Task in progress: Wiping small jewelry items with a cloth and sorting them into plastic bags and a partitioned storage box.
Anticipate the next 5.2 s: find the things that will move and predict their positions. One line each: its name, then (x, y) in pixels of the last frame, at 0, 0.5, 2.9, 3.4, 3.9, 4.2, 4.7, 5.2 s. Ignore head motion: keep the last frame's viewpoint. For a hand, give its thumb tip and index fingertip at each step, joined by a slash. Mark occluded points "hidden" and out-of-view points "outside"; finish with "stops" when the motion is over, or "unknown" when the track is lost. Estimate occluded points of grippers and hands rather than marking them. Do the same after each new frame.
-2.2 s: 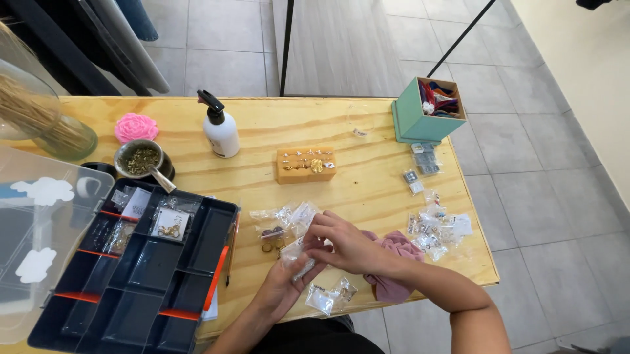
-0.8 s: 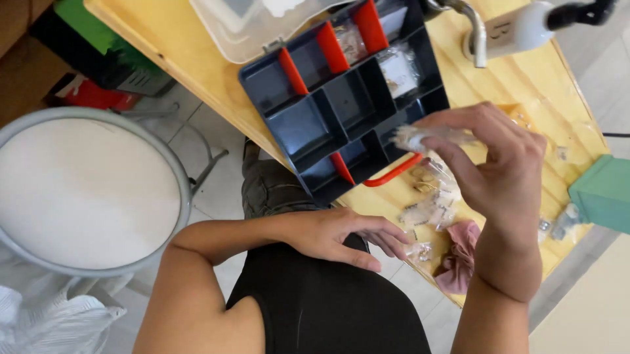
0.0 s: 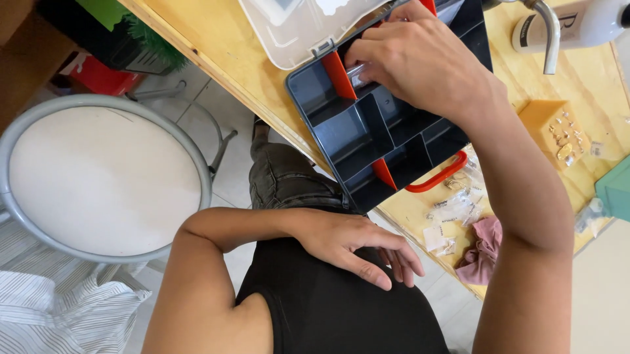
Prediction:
pink cloth: (482, 251) (482, 251) (509, 246) (532, 265) (532, 265) (532, 265) (629, 333) outside
folded clear jewelry bag with white label: (356, 74) (372, 48) stops
long clear bag with barcode label: hidden hidden hidden hidden (621, 253) (577, 281) outside outside
left hand: (384, 285)/(421, 276) (403, 291)/(435, 279) unknown
right hand: (361, 69)/(359, 66) (428, 56)/(417, 62) (482, 248)/(517, 232) unknown

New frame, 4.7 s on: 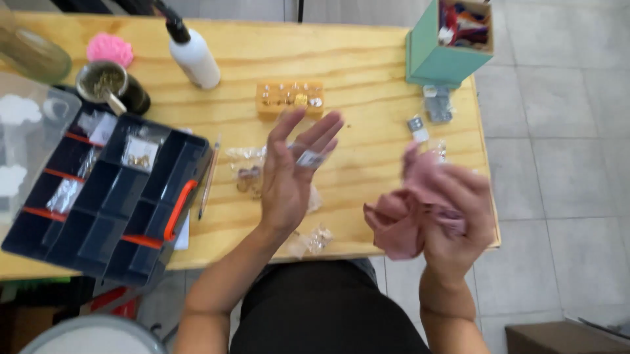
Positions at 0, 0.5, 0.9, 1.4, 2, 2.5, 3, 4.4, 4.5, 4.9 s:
pink cloth: (413, 208) (352, 180) (345, 182) (394, 135) (398, 151) (382, 156) (411, 119) (356, 177) stops
long clear bag with barcode label: (310, 157) (305, 142) (301, 132) (319, 120) (339, 107) (315, 102) (336, 146) (366, 164) (357, 175) (355, 173)
left hand: (275, 143)/(301, 107) (322, 158)/(367, 107) (268, 101)/(305, 66) (379, 126)/(420, 100) (326, 89)/(362, 71) (284, 77)/(330, 53) (283, 122)/(313, 85) (364, 191)/(362, 181) (360, 197)/(356, 193) (333, 215)/(330, 198)
right hand: (405, 196)/(424, 176) (347, 194)/(349, 180) (368, 160)/(361, 140) (391, 160)/(424, 101) (421, 122)/(425, 102) (378, 134)/(384, 129) (409, 105)/(415, 101) (378, 162)/(387, 128) (382, 166)/(376, 134) (384, 148)/(370, 128)

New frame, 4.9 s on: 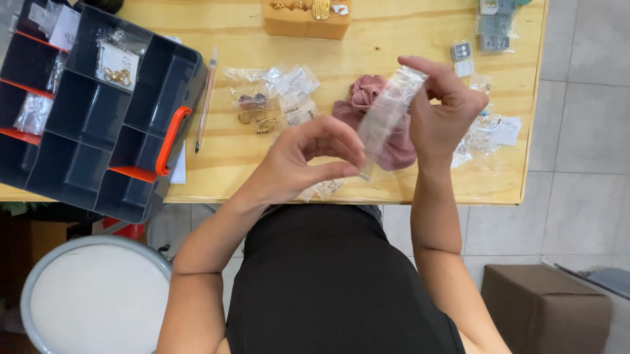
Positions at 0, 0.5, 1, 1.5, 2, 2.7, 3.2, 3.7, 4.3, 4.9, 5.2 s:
pink cloth: (379, 123) (379, 123) (379, 123) (379, 123) (379, 123) (379, 123) (379, 123) (379, 123) (375, 110) (430, 95) (351, 55)
long clear bag with barcode label: (388, 118) (340, 124) (256, 115) (109, 174) outside (67, 71) (37, 70) (47, 65) stops
left hand: (353, 167)/(352, 147) (319, 113)/(310, 115) (231, 146)/(219, 150) (79, 197)/(73, 189) outside outside outside outside (311, 89)/(299, 68) (337, 65)/(343, 48) (328, 29)/outside
right hand: (419, 87)/(408, 58) (351, 176)/(326, 160) (264, 138)/(280, 132) (125, 194)/(89, 179) (21, 88)/outside (82, 85)/(45, 46) (50, 76)/(35, 57) (153, 173)/(116, 140) (362, 137)/(372, 105) (427, 88)/(488, 64) (333, 62)/(346, 45)

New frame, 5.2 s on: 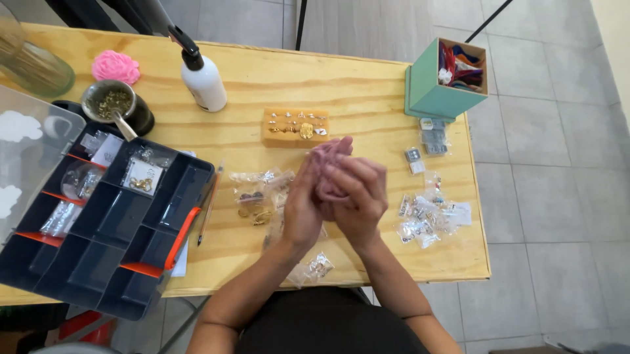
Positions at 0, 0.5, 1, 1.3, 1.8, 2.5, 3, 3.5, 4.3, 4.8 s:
pink cloth: (332, 172) (338, 186) (360, 178) (341, 200) (361, 209) stops
small clear bag with tagged ring: hidden hidden hidden (321, 165) (381, 140) (365, 138) (360, 147) (248, 217) (151, 257) (158, 259)
left hand: (316, 162)/(338, 137) (301, 168)/(353, 145) (317, 183)/(362, 155) (318, 165)/(325, 154) (372, 144)/(386, 147) (354, 138)/(350, 128) (364, 141)/(363, 133) (213, 233)/(221, 220) (138, 254)/(129, 269) (145, 259)/(139, 257)
right hand: (319, 179)/(328, 169) (329, 190)/(333, 186) (345, 183)/(349, 182) (336, 202)/(335, 195) (434, 157)/(391, 135) (383, 129)/(381, 127) (363, 134)/(375, 138) (335, 175)/(339, 155) (360, 165)/(364, 149) (378, 157)/(372, 148)

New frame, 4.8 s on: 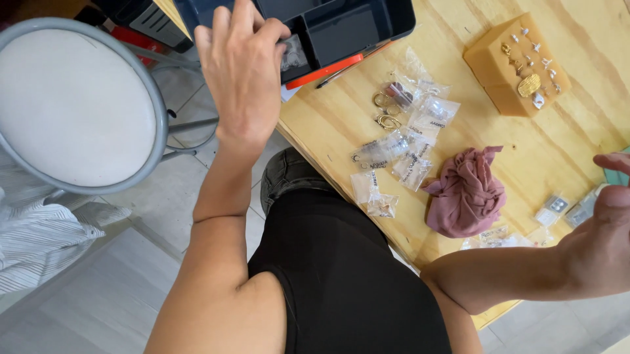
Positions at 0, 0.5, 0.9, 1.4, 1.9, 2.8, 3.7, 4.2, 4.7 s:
pink cloth: (465, 193) (465, 193) (465, 193) (465, 193) (469, 175) (542, 209) (479, 187) (466, 196) (466, 196)
small clear bag with silver ring: (436, 111) (436, 111) (442, 110) outside outside hidden outside (568, 220) (476, 176)
left hand: (282, 41)/(283, 34) (322, 270)/(313, 260) (268, 277)/(241, 257) outside outside outside outside (574, 218)/(604, 210) (471, 154)/(473, 158)
right hand: (616, 184)/(605, 166) (537, 162)/(540, 161) (463, 119)/(460, 100) outside (462, 183)/(510, 167) (560, 206)/(579, 223) (489, 192)/(511, 186) (581, 222)/(574, 210) (525, 178)/(524, 179)

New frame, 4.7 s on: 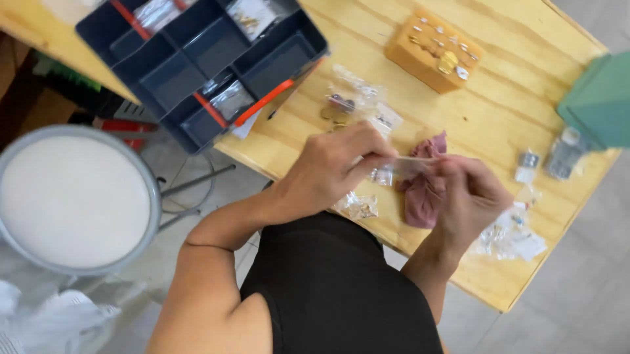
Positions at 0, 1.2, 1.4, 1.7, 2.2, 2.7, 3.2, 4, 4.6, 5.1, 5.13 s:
pink cloth: (424, 187) (424, 187) (424, 187) (429, 166) (479, 175) (436, 166) stops
small clear bag with silver ring: (406, 166) (234, 95) stops
small clear bag with heart-shaped jewelry: (385, 118) (385, 118) (385, 118) (389, 119) (443, 127) (437, 126) (430, 125) (418, 162) (409, 161) (217, 87) (222, 103)
left hand: (381, 150)/(383, 153) (330, 129)/(329, 108) (373, 111)/(383, 109) (380, 104)/(386, 104) (447, 129)/(467, 112) (465, 139)/(497, 126) (435, 134)/(446, 106) (423, 149)/(419, 136) (402, 147)/(403, 147) (215, 89)/(203, 88) (223, 92)/(212, 90)
right hand: (458, 155)/(455, 156) (479, 156)/(474, 157) (418, 166)/(444, 147) (427, 164)/(449, 143) (478, 170)/(503, 179) (450, 157)/(460, 151) (436, 168)/(460, 145) (442, 160)/(442, 166) (424, 159)/(419, 164) (441, 159)/(439, 169) (440, 160)/(437, 171)

